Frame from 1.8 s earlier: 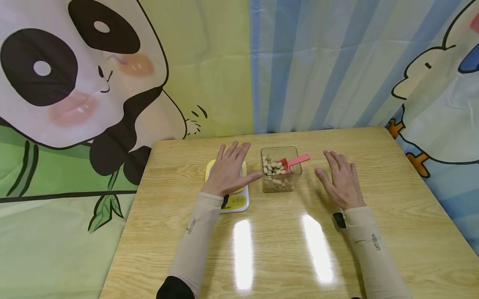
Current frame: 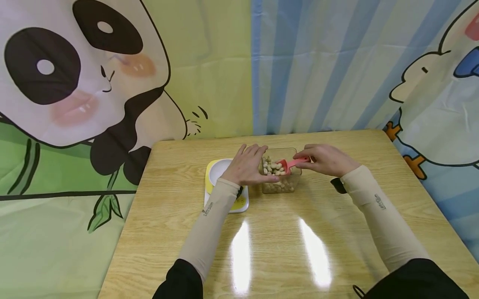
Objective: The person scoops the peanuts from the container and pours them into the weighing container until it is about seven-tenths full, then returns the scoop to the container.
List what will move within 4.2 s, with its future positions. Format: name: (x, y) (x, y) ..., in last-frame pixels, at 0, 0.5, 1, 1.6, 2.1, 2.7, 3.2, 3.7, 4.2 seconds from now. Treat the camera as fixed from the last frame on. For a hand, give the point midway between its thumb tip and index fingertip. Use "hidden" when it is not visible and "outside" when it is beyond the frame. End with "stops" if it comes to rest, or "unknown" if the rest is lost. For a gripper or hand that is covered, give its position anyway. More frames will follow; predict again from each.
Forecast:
first scoopful of peanuts: hidden hidden (277, 166) (279, 164) (281, 163) (282, 162) (282, 162) (282, 162) (283, 158)
left hand: (272, 163) (271, 162) (271, 162) (271, 162) (266, 160) (243, 159) (224, 166) (222, 172) (223, 175)
right hand: (294, 165) (292, 167) (298, 165) (304, 165) (307, 165) (307, 165) (307, 165) (308, 164) (310, 161)

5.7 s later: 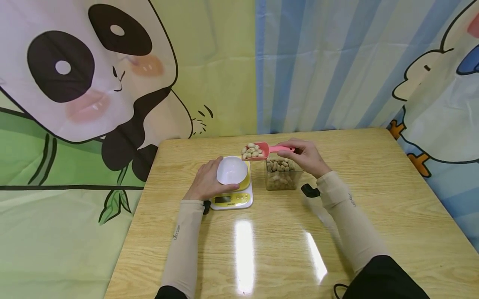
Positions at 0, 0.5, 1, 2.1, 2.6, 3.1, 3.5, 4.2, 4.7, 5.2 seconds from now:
pink plastic scoop: (268, 149) (254, 156) (249, 163) (258, 154) (277, 147) (295, 150) (297, 155) stops
first scoopful of peanuts: (252, 151) (240, 159) (237, 167) (231, 176) (231, 176) (231, 176) (231, 176) (231, 176) hidden hidden
left hand: (228, 172) (228, 171) (228, 172) (228, 171) (228, 171) (228, 171) (228, 172) (227, 171) (240, 160) (267, 161)
right hand: (277, 150) (263, 155) (255, 160) (265, 153) (288, 145) (306, 150) (305, 155) (303, 157) stops

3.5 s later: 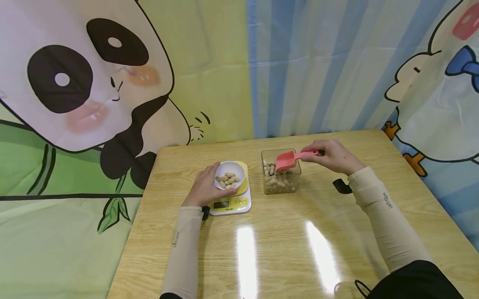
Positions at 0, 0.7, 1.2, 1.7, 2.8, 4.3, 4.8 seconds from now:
left hand: (225, 176) (225, 175) (237, 164) (264, 164) unknown
right hand: (301, 157) (298, 160) (297, 160) (298, 161) stops

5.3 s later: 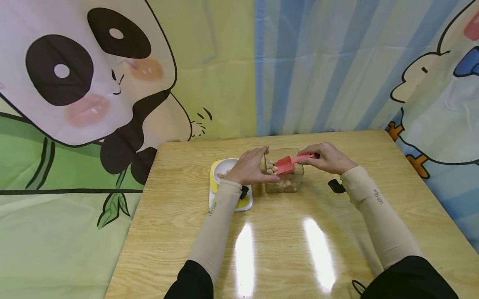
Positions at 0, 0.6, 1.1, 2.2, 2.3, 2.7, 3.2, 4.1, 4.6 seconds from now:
second scoopful of peanuts: hidden hidden (275, 168) (275, 169) (275, 168) (277, 167) (279, 161) stops
left hand: (273, 162) (273, 162) (273, 162) (273, 162) (273, 162) (273, 162) (273, 161) (266, 159) (236, 158)

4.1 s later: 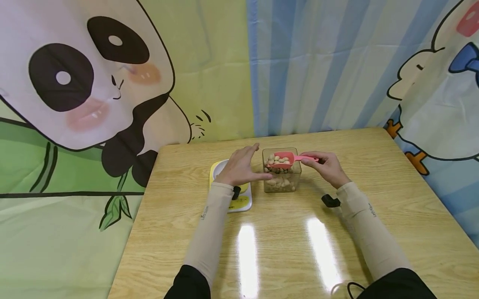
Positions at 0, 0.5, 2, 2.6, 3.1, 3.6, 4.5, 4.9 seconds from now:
pink plastic scoop: (293, 159) (293, 159) (290, 151) (268, 150) (248, 164) (248, 165) (281, 149) (291, 152)
second scoopful of peanuts: (280, 160) (280, 161) (276, 153) (253, 153) (237, 169) (229, 177) stops
left hand: (264, 159) (234, 159) (226, 174) stops
right hand: (301, 158) (302, 159) (299, 152) (277, 149) (255, 162) (253, 165) (290, 148) (299, 152)

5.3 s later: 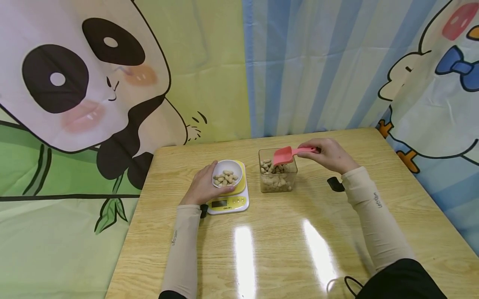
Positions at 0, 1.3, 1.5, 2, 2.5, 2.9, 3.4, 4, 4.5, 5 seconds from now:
pink plastic scoop: (290, 154) (287, 158) (286, 158) (287, 158) (286, 158) (284, 159) (282, 159) (281, 159) (275, 161) (280, 161)
left hand: (223, 174) (232, 165) (241, 162) (262, 163) (266, 162) unknown
right hand: (298, 152) (289, 159) (289, 158) (291, 159) (289, 158) (289, 158) (286, 158) (285, 159) (280, 161) (286, 160)

